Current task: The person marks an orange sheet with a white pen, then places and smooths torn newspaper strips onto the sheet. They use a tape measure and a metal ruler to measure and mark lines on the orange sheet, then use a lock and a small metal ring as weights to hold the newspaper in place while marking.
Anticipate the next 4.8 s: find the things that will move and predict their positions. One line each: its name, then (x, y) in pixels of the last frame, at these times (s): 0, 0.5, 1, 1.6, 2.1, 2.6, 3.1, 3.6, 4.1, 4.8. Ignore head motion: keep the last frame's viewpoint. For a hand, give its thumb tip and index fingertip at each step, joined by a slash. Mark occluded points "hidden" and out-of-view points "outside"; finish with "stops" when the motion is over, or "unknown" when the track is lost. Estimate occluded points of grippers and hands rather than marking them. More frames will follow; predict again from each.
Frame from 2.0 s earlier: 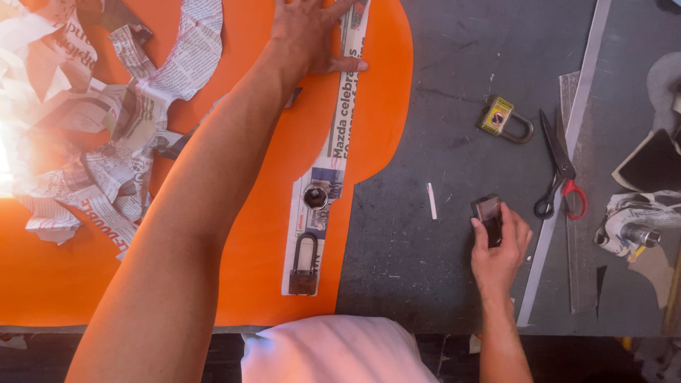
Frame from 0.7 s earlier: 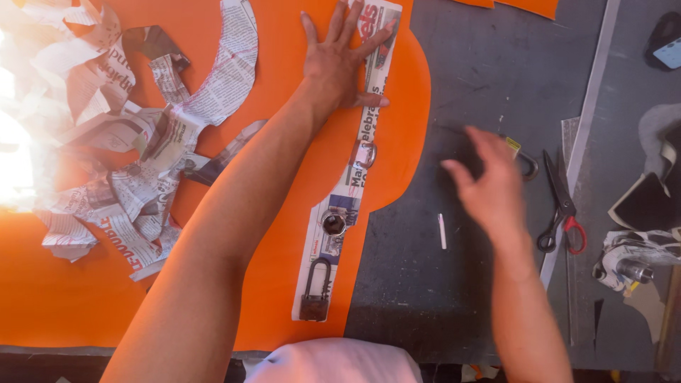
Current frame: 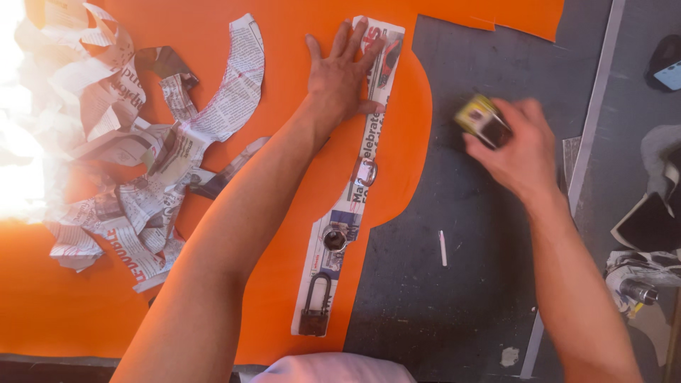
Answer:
yellow padlock: (483, 121) (382, 51) (379, 42) stops
white marking pen: (443, 248) (443, 248) (443, 248) (429, 239) (451, 295) (428, 365) (358, 363) (360, 360) (475, 358) (522, 327)
long narrow metal ruler: (578, 181) (578, 181) (578, 181) (578, 181) (578, 181) (578, 181) (578, 181) (578, 181) (578, 181) (560, 202)
left hand: (379, 117)/(382, 39) (379, 116)/(372, 26) (379, 114)/(362, 25) (279, 254)/(280, 236) (255, 75)/(252, 47) unknown
right hand: (469, 140)/(491, 104) (395, 68)/(395, 36) (402, 72)/outside (434, 258)/(446, 238) (447, 309)/(451, 296) (424, 372)/(426, 354) (340, 363)/(345, 357) (343, 361)/(348, 356) (474, 372)/(469, 361) (508, 332)/(522, 333)

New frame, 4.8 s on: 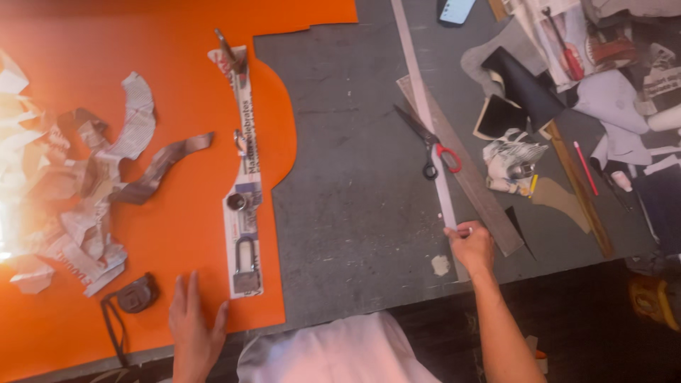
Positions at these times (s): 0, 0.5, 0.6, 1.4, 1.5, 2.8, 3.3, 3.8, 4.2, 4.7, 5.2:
white marking pen: (467, 231) (500, 232) (507, 232) hidden hidden hidden hidden hidden hidden hidden hidden
long narrow metal ruler: (424, 112) (433, 100) (442, 90) (180, 0) (151, 11) (160, 42) (157, 44) (156, 44) (166, 44) stops
left hand: (224, 306)/(193, 275) (186, 278)/(155, 257) (180, 259)/(152, 237) (218, 36)/(208, 20) (218, 34)/(210, 19) (215, 26)/(207, 9) (212, 23)/(192, 9) (213, 21)/(193, 9) stops
right hand: (447, 233)/(461, 231) (492, 223)/(493, 221) (496, 220)/(496, 227) (292, 1)/outside (287, 2)/outside (288, 19)/(288, 1) (291, 22)/(292, 6) (287, 17)/(288, 3) (249, 21)/(248, 3) (251, 22)/(251, 9) (251, 21)/(251, 8)

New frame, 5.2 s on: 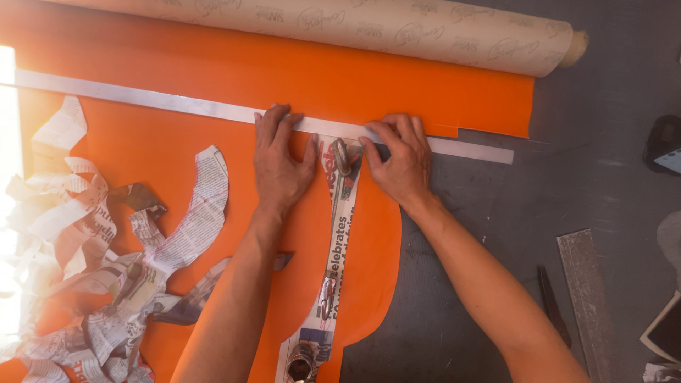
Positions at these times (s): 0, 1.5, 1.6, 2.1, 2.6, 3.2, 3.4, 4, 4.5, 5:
white marking pen: hidden (354, 121) (351, 124) (290, 114) (441, 129) (512, 175) (593, 382) outside outside outside
long narrow metal ruler: (245, 115) (233, 118) (229, 119) (230, 118) (228, 124) (369, 144) (485, 232) (413, 315) (367, 282) (365, 292)
left hand: (312, 138)/(299, 120) (310, 141)/(287, 126) (310, 141)/(286, 127) (312, 142)/(286, 129) (303, 142)/(283, 135) outside outside (297, 285)/(302, 273) (338, 254)/(347, 232) (349, 268)/(360, 222)
right hand: (364, 141)/(369, 127) (362, 124)/(354, 113) (360, 125)/(354, 117) (301, 116)/(298, 108) (425, 162)/(430, 145) (502, 205)/(508, 194) outside/(573, 378) outside outside outside

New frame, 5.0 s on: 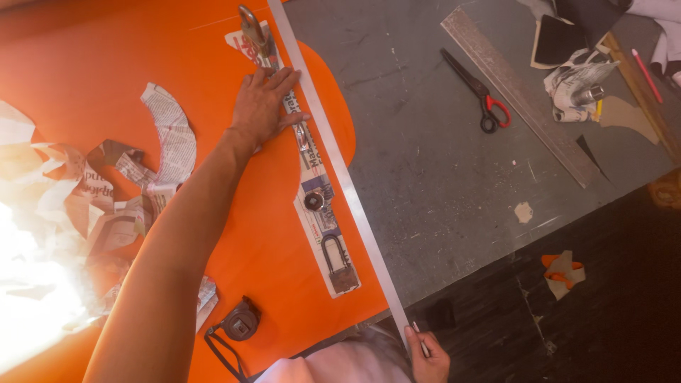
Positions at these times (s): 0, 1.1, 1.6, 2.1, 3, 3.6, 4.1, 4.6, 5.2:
white marking pen: (420, 338) (415, 323) (413, 315) (405, 308) (404, 305) (406, 303) (425, 281) (342, 173) (303, 114)
long narrow metal ruler: (338, 162) (334, 167) (334, 166) (335, 165) (337, 166) (335, 167) (338, 177) (336, 173) (324, 168)
left hand: (306, 118)/(294, 73) (306, 110)/(288, 65) (307, 111)/(288, 65) (308, 112)/(289, 65) (308, 112)/(289, 65) (308, 112)/(288, 65) (306, 112)/(287, 71) (295, 85)/(298, 67) (276, 156)/(279, 107)
right hand: (408, 331)/(407, 336) (391, 335)/(403, 316) (387, 328)/(399, 308) (385, 321)/(392, 301) (385, 321)/(392, 300) (387, 320)/(392, 299) (411, 297)/(413, 272) (347, 199)/(342, 181) (294, 168)/(294, 120)

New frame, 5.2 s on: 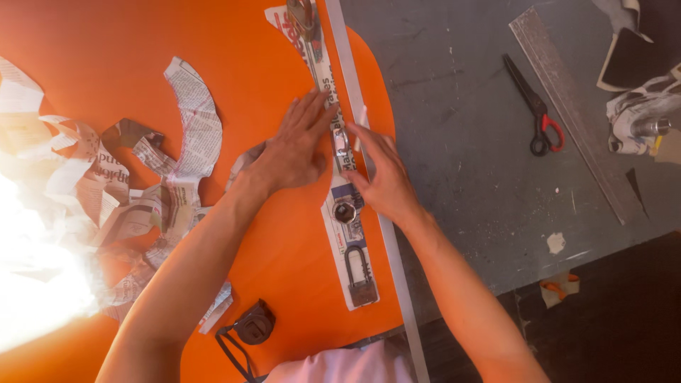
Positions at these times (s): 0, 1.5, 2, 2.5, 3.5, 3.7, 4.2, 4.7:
silver metal padlock: (342, 144) (351, 139) (343, 131) (343, 131) (343, 131) (343, 131) (354, 130) (369, 130)
white marking pen: (362, 119) (357, 108) (369, 120) (417, 219) (399, 158) (366, 118) (360, 100) (380, 102)
left hand: (321, 156)/(333, 104) (344, 178)/(334, 104) (343, 177)/(325, 92) (337, 166)/(333, 93) (330, 113)/(331, 79) (332, 117)/(329, 80) stops
right hand: (344, 176)/(352, 126) (347, 155)/(344, 119) (353, 157)/(360, 116) (400, 236)/(407, 215) (374, 196)/(390, 160) (348, 171)/(358, 119) (347, 146)/(353, 112) (363, 148)/(369, 114)

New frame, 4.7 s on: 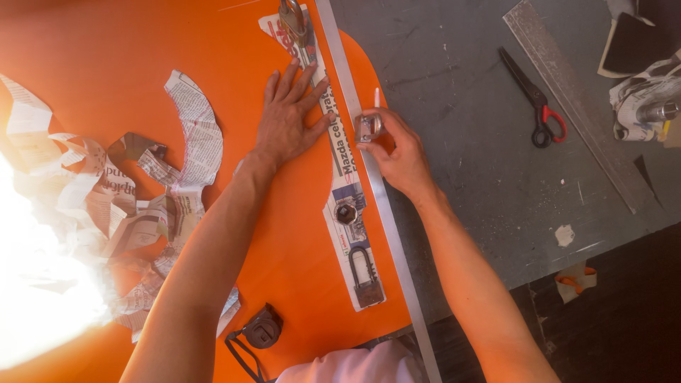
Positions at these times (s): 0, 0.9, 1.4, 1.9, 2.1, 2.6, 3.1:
silver metal padlock: (367, 129) (335, 114) stops
white marking pen: (377, 100) (355, 107) (422, 241) (442, 194) (435, 166) (421, 168) (358, 40)
long narrow metal ruler: (376, 183) (376, 183) (376, 183) (376, 183) (376, 183) (376, 183) (361, 97)
left hand: (332, 119)/(326, 82) (320, 103)/(318, 73) (309, 106)/(317, 87) (329, 76)/(327, 51) (318, 66)/(318, 45) outside outside
right hand: (361, 146)/(366, 113) (344, 150)/(347, 112) (409, 257)/(416, 235) (423, 213)/(432, 191) (417, 189)/(426, 164) (412, 190)/(411, 172) (369, 53)/(365, 34)

